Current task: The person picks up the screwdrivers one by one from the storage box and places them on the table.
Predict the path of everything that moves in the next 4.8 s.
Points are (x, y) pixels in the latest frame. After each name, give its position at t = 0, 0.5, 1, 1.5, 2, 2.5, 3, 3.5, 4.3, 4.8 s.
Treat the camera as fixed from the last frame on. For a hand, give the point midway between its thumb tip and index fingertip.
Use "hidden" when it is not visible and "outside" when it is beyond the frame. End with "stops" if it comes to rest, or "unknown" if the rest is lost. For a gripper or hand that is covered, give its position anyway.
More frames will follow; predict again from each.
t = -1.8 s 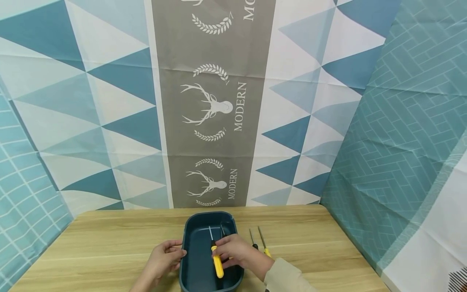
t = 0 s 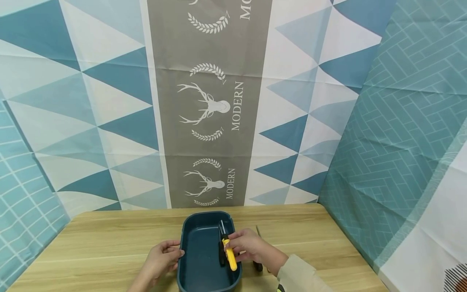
yellow-handled screwdriver with black collar: (228, 249) (233, 247) (238, 247) (243, 247) (249, 248) (255, 249) (261, 248) (266, 250) (272, 251) (276, 252)
right hand: (222, 246) (227, 245) (232, 244) (237, 244) (243, 245) (250, 246) (256, 245) (261, 247) (267, 249) (272, 250)

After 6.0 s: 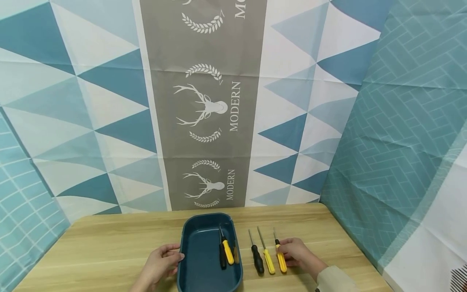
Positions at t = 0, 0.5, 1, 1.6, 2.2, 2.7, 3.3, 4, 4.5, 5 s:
right hand: (275, 252) (275, 252) (275, 252) (274, 253) (273, 252) (272, 251) (272, 250) (276, 249) (274, 244) (267, 239)

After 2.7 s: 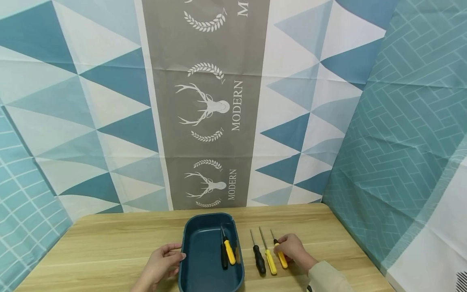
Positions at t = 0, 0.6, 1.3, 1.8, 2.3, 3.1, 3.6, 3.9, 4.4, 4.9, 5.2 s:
left hand: (178, 253) (177, 254) (177, 253) (178, 252) (172, 252) (167, 248) stops
right hand: (274, 252) (274, 251) (278, 249) (275, 244) (268, 239) (253, 239) (243, 242) (238, 244) (234, 245) stops

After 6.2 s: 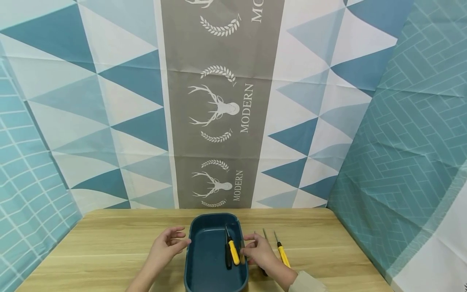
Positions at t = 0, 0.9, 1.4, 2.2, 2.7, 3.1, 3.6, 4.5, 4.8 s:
left hand: (181, 236) (201, 231) (208, 234) (214, 237) (218, 238) (219, 240) (220, 244) (222, 247) (223, 250)

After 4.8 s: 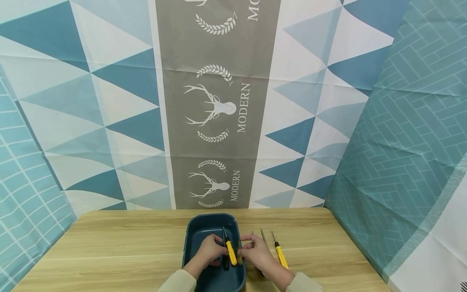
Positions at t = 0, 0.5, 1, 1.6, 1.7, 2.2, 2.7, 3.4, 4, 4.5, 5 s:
black-handled screwdriver: (225, 251) (225, 251) (225, 252) (225, 258) (225, 258) (224, 258) (222, 257) (218, 254) (219, 248) (218, 246) (216, 243)
left hand: (221, 251) (221, 252) (221, 254) (222, 256) (222, 255) (220, 254) (216, 254) (213, 254) (215, 251) (213, 249) (211, 246)

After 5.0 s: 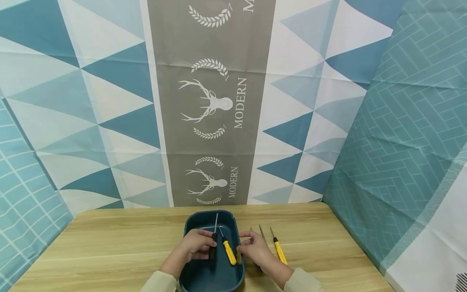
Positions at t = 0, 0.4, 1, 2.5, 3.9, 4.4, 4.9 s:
black-handled screwdriver: (214, 240) (212, 239) (206, 237) (188, 236) (174, 241) (170, 244) (166, 246)
left hand: (209, 244) (208, 243) (202, 239) (183, 239) (170, 243) (165, 246) (161, 249)

